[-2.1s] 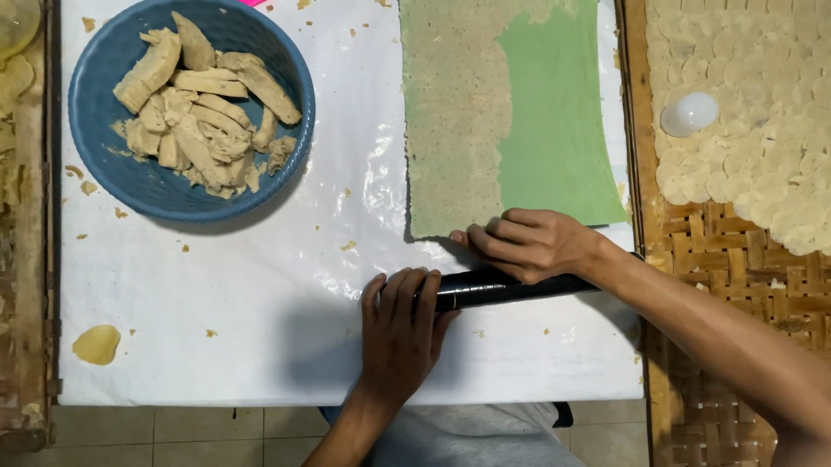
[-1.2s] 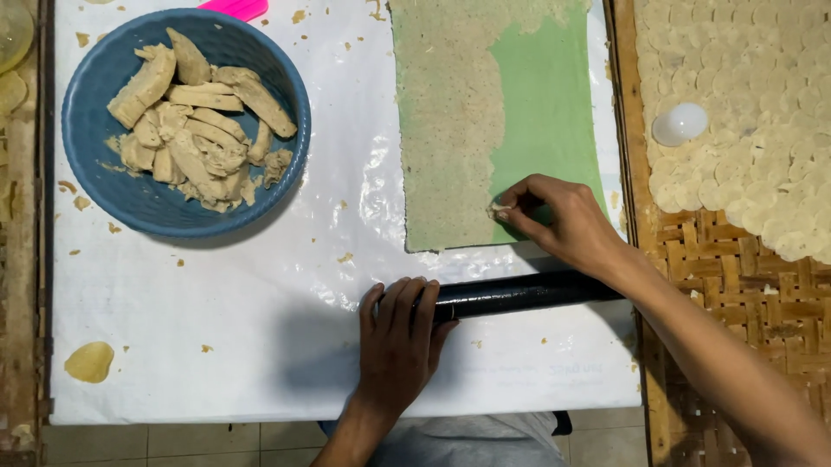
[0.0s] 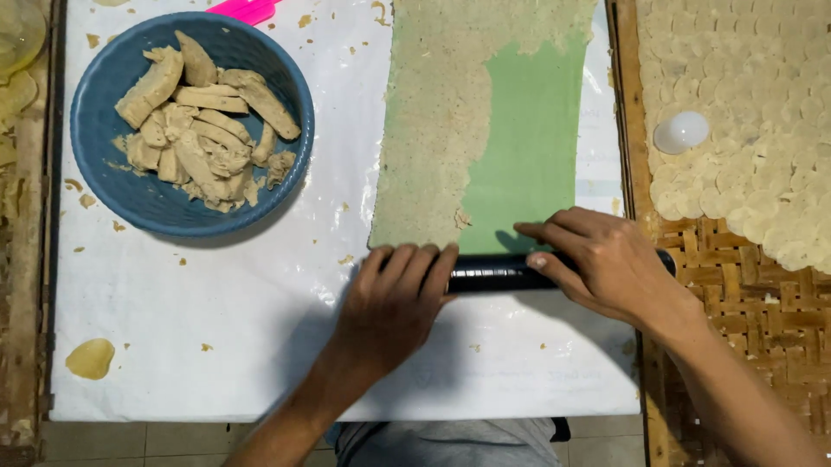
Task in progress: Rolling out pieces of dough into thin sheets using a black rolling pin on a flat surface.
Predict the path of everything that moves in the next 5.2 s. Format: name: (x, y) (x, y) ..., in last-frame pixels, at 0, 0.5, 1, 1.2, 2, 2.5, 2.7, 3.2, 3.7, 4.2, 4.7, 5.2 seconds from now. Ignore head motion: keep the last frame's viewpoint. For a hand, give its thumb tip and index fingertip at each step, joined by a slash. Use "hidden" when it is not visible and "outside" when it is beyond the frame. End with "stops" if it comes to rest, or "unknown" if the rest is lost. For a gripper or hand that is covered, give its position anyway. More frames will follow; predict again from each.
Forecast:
black rolling pin: (522, 271) (494, 228) (493, 278) (486, 297) (476, 314) (478, 315) (474, 317) (484, 310) stops
pinch of dough: hidden hidden hidden hidden hidden (366, 146) (490, 182) (482, 216) (472, 240) (472, 249) (471, 247) (470, 242)
left hand: (451, 286)/(447, 246) (465, 269)/(437, 182) (465, 355)/(429, 294) (444, 325)/(423, 282) (434, 337)/(410, 304) (439, 342)/(413, 309) (437, 341)/(413, 306) (439, 332)/(416, 297) stops
right hand: (533, 255)/(524, 228) (510, 214)/(515, 162) (508, 327)/(513, 282) (504, 305)/(502, 282) (222, 162)/(212, 150) (372, 158)/(369, 134) (488, 171)/(487, 164) (488, 224)/(488, 212) (479, 244)/(475, 230) (483, 258)/(479, 245) (487, 262)/(478, 245) (500, 261)/(485, 224)

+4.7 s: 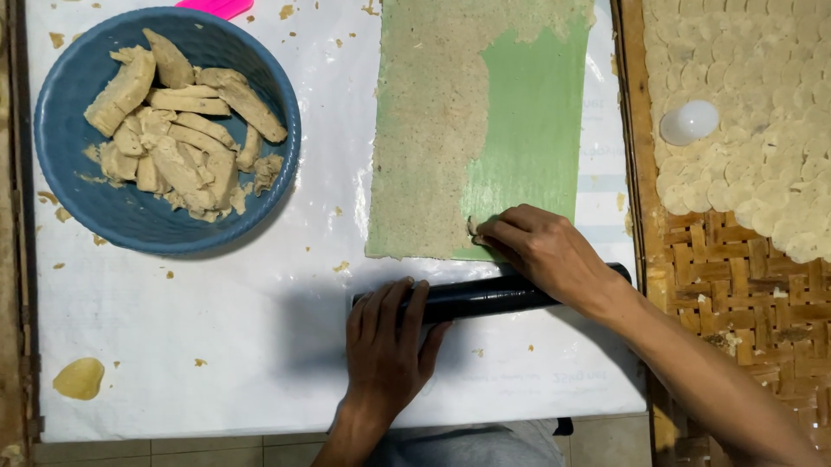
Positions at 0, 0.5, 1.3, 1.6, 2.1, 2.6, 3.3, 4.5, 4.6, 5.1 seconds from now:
black rolling pin: (492, 297) (488, 295) (498, 296) (507, 254) (495, 237) (492, 230) (497, 194) (495, 235) (495, 243) (494, 242)
left hand: (448, 319)/(422, 280) (448, 317)/(420, 280) (460, 321)/(452, 273) (475, 271)/(464, 224) (460, 245)/(469, 210) (472, 235)/(450, 179) (482, 171)/(448, 115) (470, 211)/(442, 163) (473, 229)/(441, 180) (470, 236)/(442, 182)
right hand: (491, 245)/(480, 228) (504, 245)/(487, 207) (511, 222)/(501, 202) (549, 176)/(531, 161) (514, 206)/(517, 197) (515, 185)/(525, 179) (537, 105)/(548, 109) (505, 171)/(516, 163) (508, 188)/(516, 177) (508, 199)/(518, 176)

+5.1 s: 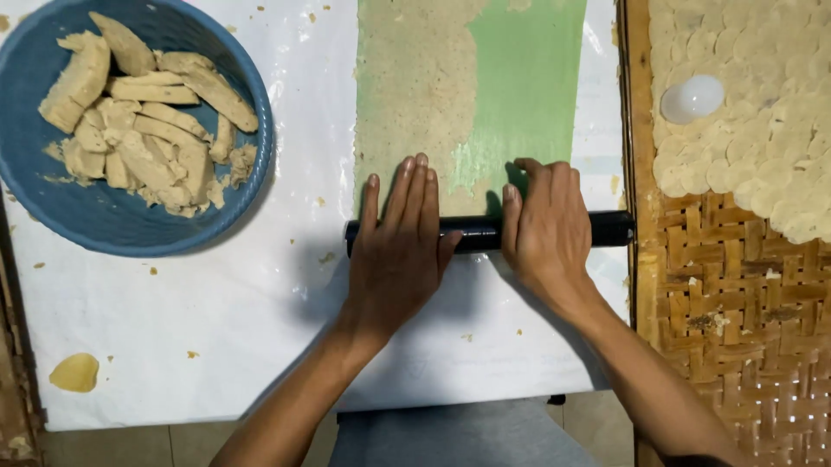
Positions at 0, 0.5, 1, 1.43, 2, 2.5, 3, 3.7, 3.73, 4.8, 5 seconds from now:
black rolling pin: (490, 233) (492, 286) (499, 298) (501, 289) (517, 283) (501, 223) (495, 221) (499, 196) (500, 193) (494, 271) (497, 290)
thin dough flake: hidden hidden hidden hidden hidden hidden hidden hidden hidden (476, 248) (496, 289)
left hand: (463, 229)/(433, 169) (447, 331)/(439, 284) (457, 328)/(446, 294) (461, 307)/(452, 266) (482, 298)/(474, 250) (479, 239)/(454, 179) (480, 231)/(445, 162) (453, 209)/(450, 163) (460, 201)/(452, 151) (450, 299)/(453, 264) (456, 309)/(429, 271)
right hand: (506, 187)/(518, 160) (539, 280)/(540, 246) (515, 242)/(505, 222) (509, 235)/(498, 217) (544, 228)/(535, 211) (532, 180)/(538, 133) (525, 181)/(534, 129) (510, 233)/(523, 158) (513, 224)/(527, 151) (535, 289)/(535, 255) (523, 307)/(539, 277)

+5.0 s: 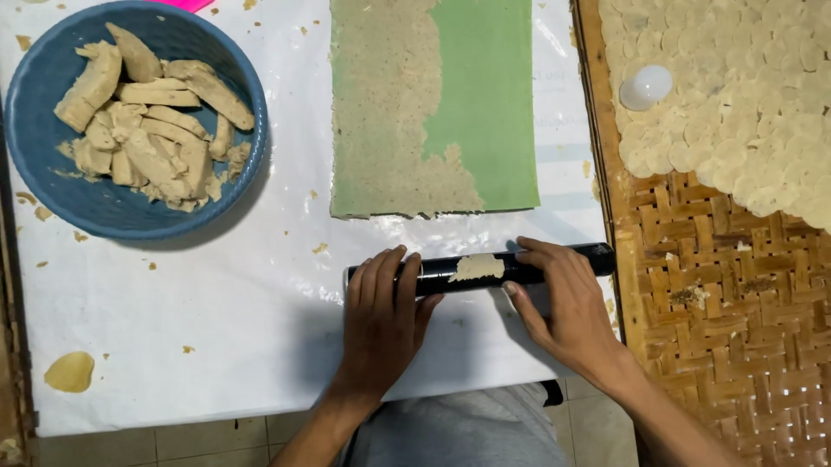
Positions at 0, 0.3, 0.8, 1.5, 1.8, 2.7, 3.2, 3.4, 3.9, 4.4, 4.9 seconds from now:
black rolling pin: (480, 271) (485, 275) (484, 273) (484, 252) (473, 203) (469, 189) (472, 204) (469, 222) (475, 224) (470, 185) (465, 149)
thin dough flake: (478, 267) (472, 275) (505, 194) (496, 205) hidden hidden hidden (493, 206) (502, 215) (500, 188) (499, 158)
left hand: (443, 292)/(414, 255) (444, 295)/(420, 259) (442, 296)/(420, 259) (451, 273)/(434, 227) (436, 226)/(424, 181) (442, 192)/(403, 134) (457, 180)/(420, 122) (458, 224)/(419, 168) (476, 247)/(431, 178) (462, 204)/(457, 169) (445, 178)/(431, 130)
right hand: (508, 288)/(520, 257) (496, 279)/(476, 250) (502, 207)/(496, 181) (536, 186)/(525, 176) (515, 162)/(515, 145) (508, 134)/(525, 92) (502, 189)/(528, 134) (496, 229)/(523, 172) (511, 234)/(521, 184) (507, 166)/(516, 135) (520, 81)/(523, 73)

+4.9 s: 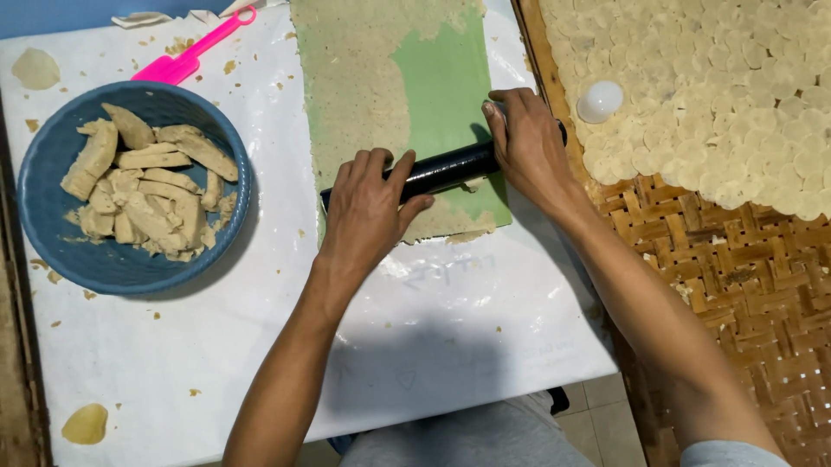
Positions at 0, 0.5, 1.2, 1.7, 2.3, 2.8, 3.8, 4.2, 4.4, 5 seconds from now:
black rolling pin: (444, 170) (464, 148) (440, 143) (442, 154) (450, 221) (451, 234) (455, 314) stops
thin dough flake: (474, 176) (469, 145) (493, 171) (473, 210) hidden hidden hidden hidden hidden hidden
left hand: (427, 199)/(410, 155) (425, 208)/(426, 202) (425, 196)/(391, 165) (424, 205)/(393, 170) (424, 245)/(420, 205) (445, 285)/(411, 221) (426, 334)/(413, 304) stops
right hand: (488, 105)/(491, 97) (513, 160)/(523, 110) (489, 175)/(490, 163) (487, 219)/(480, 214) (480, 198)/(473, 165) (485, 236)/(493, 180) (514, 242)/(505, 223) (495, 241)/(491, 233) (489, 246)/(487, 243) (480, 255)/(472, 240)

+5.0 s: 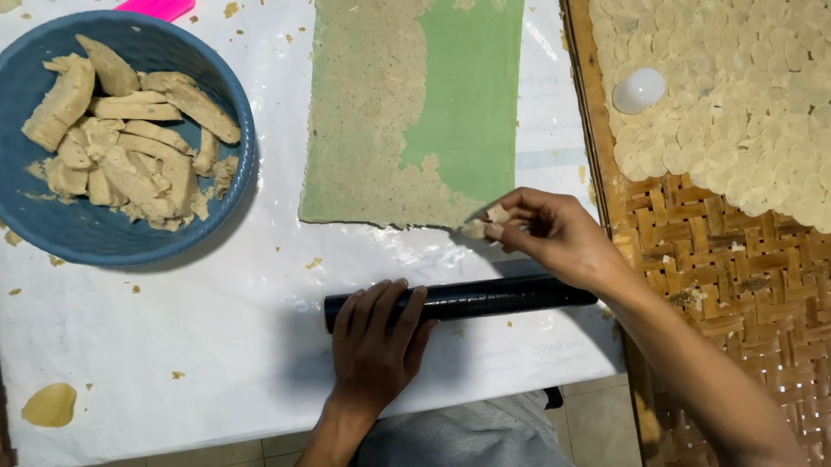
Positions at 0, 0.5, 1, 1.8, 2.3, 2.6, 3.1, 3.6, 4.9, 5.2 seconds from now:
black rolling pin: (465, 300) (466, 300) (468, 300) (448, 218) (442, 219) (450, 258) (452, 273) (454, 288) stops
left hand: (435, 318)/(421, 286) (437, 318)/(425, 286) (439, 317)/(427, 285) (422, 235)/(412, 194) (432, 251)/(396, 187) (438, 331)/(405, 265) (426, 300)/(408, 257) (428, 310)/(410, 275) stops
right hand: (494, 237)/(486, 220) (482, 220)/(481, 203) (485, 226)/(483, 214) (489, 184)/(497, 169) (488, 198)/(502, 140) (494, 282)/(512, 220) (498, 251)/(486, 232) (474, 227)/(473, 219) (517, 250)/(504, 238) (519, 237)/(508, 217)

